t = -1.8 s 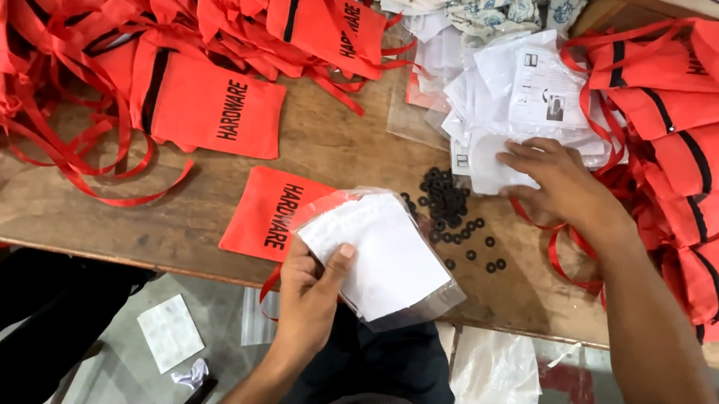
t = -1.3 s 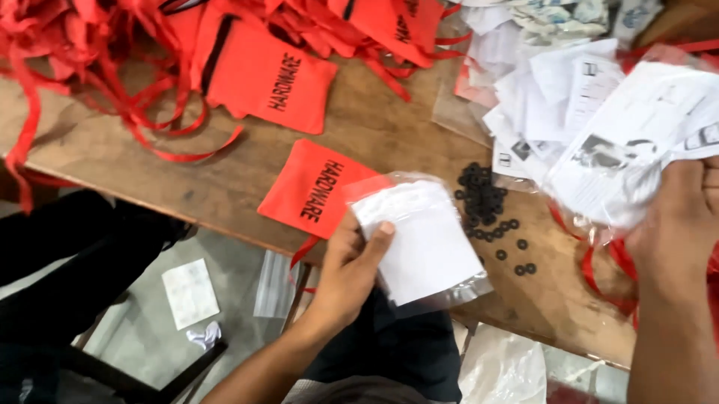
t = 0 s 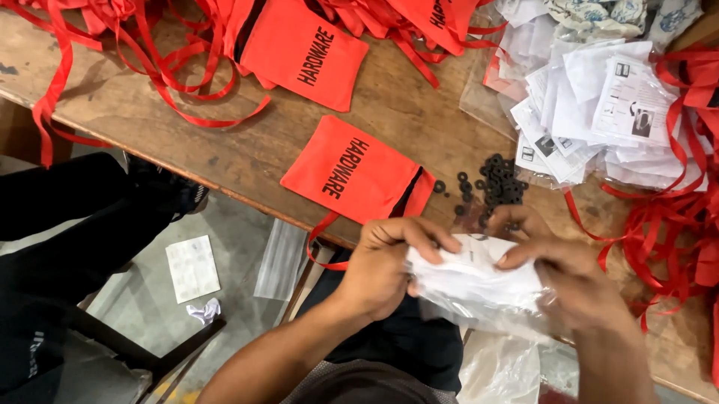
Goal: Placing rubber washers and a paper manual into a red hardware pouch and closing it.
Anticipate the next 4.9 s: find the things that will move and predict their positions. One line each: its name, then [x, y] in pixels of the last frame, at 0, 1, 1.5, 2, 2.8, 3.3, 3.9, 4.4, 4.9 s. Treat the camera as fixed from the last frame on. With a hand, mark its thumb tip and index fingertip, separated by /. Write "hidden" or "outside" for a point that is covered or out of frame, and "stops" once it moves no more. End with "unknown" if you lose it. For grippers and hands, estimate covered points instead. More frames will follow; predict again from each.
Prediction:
red hardware pouch: [354, 174] [344, 165] [352, 158] [349, 160] [361, 167] [361, 162] [358, 175] [354, 181] [354, 186]
paper manual in clear plastic sleeve: [477, 281] [429, 225] [414, 230] [419, 226] [420, 204] hidden hidden hidden hidden
left hand: [426, 254]/[439, 256] [393, 191]/[386, 186] [396, 197]/[391, 192] [392, 201]/[388, 188] [403, 209]/[404, 191] [410, 219]/[414, 201] [408, 227]/[415, 173] [360, 259]/[359, 248] [381, 268]/[382, 260]
right hand: [515, 282]/[507, 264] [432, 207]/[437, 189] [412, 207]/[403, 195] [409, 254]/[424, 192] [420, 239]/[424, 205] [410, 227]/[415, 214] [438, 202]/[437, 184] [372, 267]/[370, 243] [385, 257]/[384, 248]

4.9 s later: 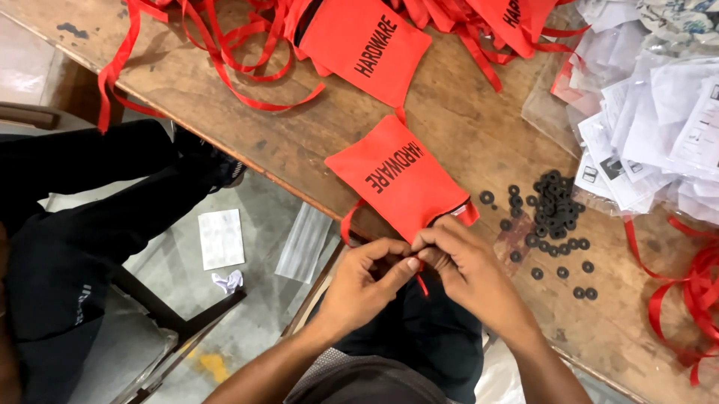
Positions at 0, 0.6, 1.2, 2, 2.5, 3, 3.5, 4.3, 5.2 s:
red hardware pouch: [399, 177] [396, 180] [402, 184] [413, 212] outside outside hidden hidden hidden
left hand: [415, 265]/[416, 256] [415, 259]/[405, 242] [389, 252]/[384, 236] [422, 272]/[423, 255] [407, 210]/[411, 189] [415, 212]/[421, 199] [434, 210]/[445, 199] [424, 213]/[441, 194] [431, 205]/[440, 186]
right hand: [420, 254]/[421, 244] [427, 253]/[421, 229] [479, 213]/[495, 189] [436, 262]/[423, 225] outside outside outside [561, 203]/[566, 194] [525, 187]/[533, 186]

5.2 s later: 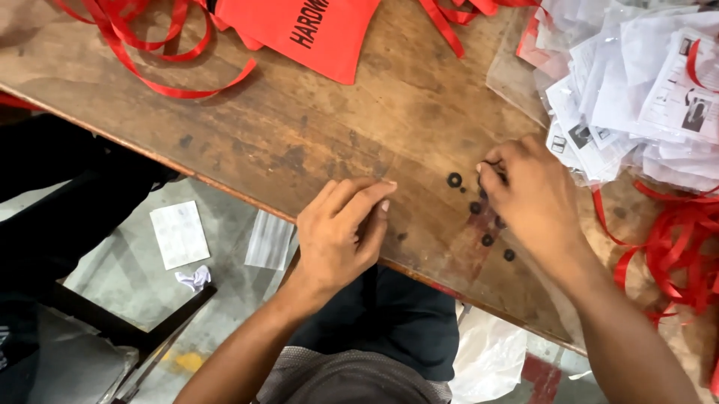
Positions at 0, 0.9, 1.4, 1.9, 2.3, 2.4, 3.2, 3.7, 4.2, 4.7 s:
left hand: [384, 204]/[390, 184] [300, 168]/[401, 146] [305, 166]/[408, 146] [326, 174]/[416, 150] [325, 172]/[410, 146] [326, 173]/[410, 147] [320, 176]/[413, 157] [300, 177]/[398, 148] stops
right hand: [483, 169]/[491, 167] [512, 225]/[515, 217] [493, 227]/[493, 210] [464, 232]/[459, 213] [517, 196]/[510, 172] [510, 179]/[510, 158] [468, 128]/[478, 123] [494, 194]/[498, 181] [527, 183]/[529, 169] [541, 175]/[535, 160]

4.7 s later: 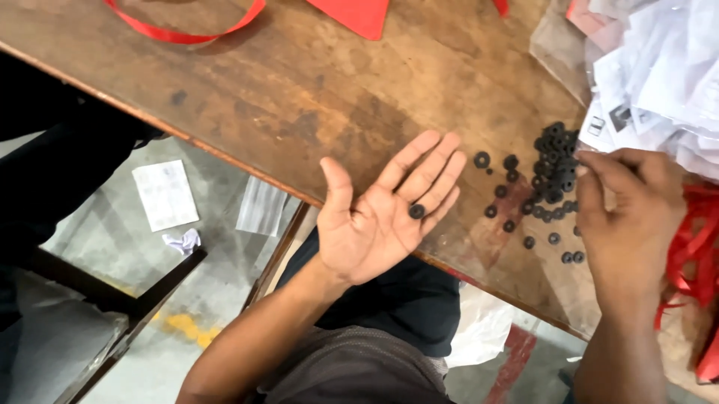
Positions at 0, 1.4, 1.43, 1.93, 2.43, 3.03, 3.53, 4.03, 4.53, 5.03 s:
black rubber washer: hidden [487, 191] [481, 193] [450, 193] [456, 191] [458, 189] [460, 188] [458, 187] [458, 187] [456, 180]
black rubber washer: hidden hidden hidden hidden hidden hidden hidden hidden [548, 173] [445, 209]
left hand: [320, 156]/[437, 132] [328, 160]/[448, 148] [327, 159]/[448, 148] [331, 158]/[451, 151] [338, 158]/[455, 151] [340, 157]/[455, 149] [342, 155]/[457, 148] [340, 157]/[455, 146] [339, 156]/[456, 146] [334, 154]/[452, 142]
right hand: [585, 178]/[583, 161] [506, 196]/[496, 181] [499, 196]/[490, 180] [532, 183]/[545, 171] [583, 162]/[590, 138] [598, 165]/[590, 152] [567, 181]/[569, 159] [573, 173]/[573, 156] [553, 182]/[560, 169] [455, 221]/[457, 202]

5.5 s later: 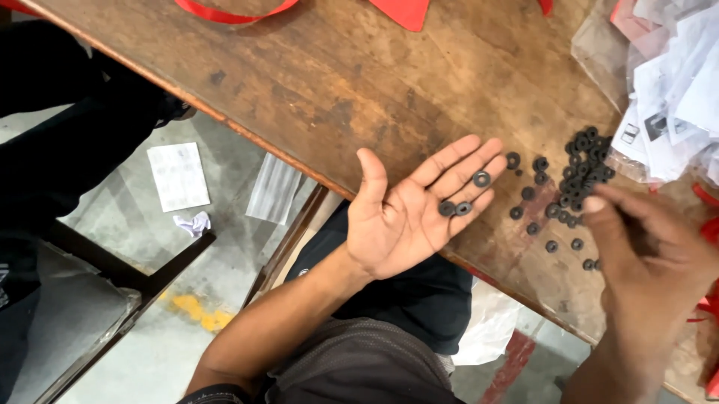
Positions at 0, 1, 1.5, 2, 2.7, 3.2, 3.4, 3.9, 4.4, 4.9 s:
black rubber washer: [463, 208] [466, 212] hidden hidden [478, 219] [470, 216] [468, 216] [470, 218] stops
black rubber washer: hidden [551, 185] [460, 196] [456, 190] [456, 189] [450, 190] [447, 189] [448, 191] stops
black rubber washer: hidden hidden hidden hidden hidden hidden hidden [587, 139] [490, 205] [467, 203]
left hand: [358, 145]/[478, 138] [360, 147]/[481, 145] [372, 149]/[491, 152] [365, 144]/[489, 147] [364, 145]/[488, 146] [362, 147]/[481, 147] [360, 147]/[477, 147] [361, 150]/[478, 149] [365, 146]/[485, 148] [363, 151]/[483, 152]
right hand: [593, 203]/[604, 191] [568, 191]/[563, 181] [474, 204]/[476, 178] [479, 225]/[487, 202] [485, 228]/[489, 208] [581, 208]/[608, 197] [633, 183]/[644, 174] [601, 146]/[603, 136] [499, 207]/[513, 201] [523, 229]/[517, 215]

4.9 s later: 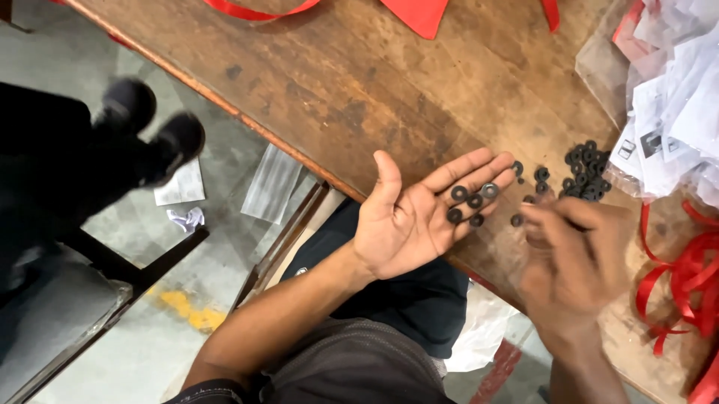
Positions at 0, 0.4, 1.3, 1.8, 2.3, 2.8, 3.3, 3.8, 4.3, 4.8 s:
black rubber washer: hidden hidden [585, 158] [479, 173] [477, 173] [476, 173] [477, 172] [475, 172] [472, 165] hidden
left hand: [374, 147]/[490, 151] [373, 148]/[487, 153] [373, 148]/[489, 153] [377, 150]/[485, 159] [374, 146]/[489, 152] [372, 147]/[489, 152] [372, 146]/[490, 150] [370, 148]/[487, 151] [377, 146]/[486, 145] [553, 203]/[561, 211]
right hand: [526, 228]/[522, 214] [641, 214]/[645, 198] [603, 159]/[604, 153] [495, 185]/[495, 159] [544, 201]/[531, 170] [536, 217]/[499, 191] [500, 231]/[472, 203] [513, 251]/[467, 230] [560, 243]/[573, 220] [560, 205]/[492, 177]

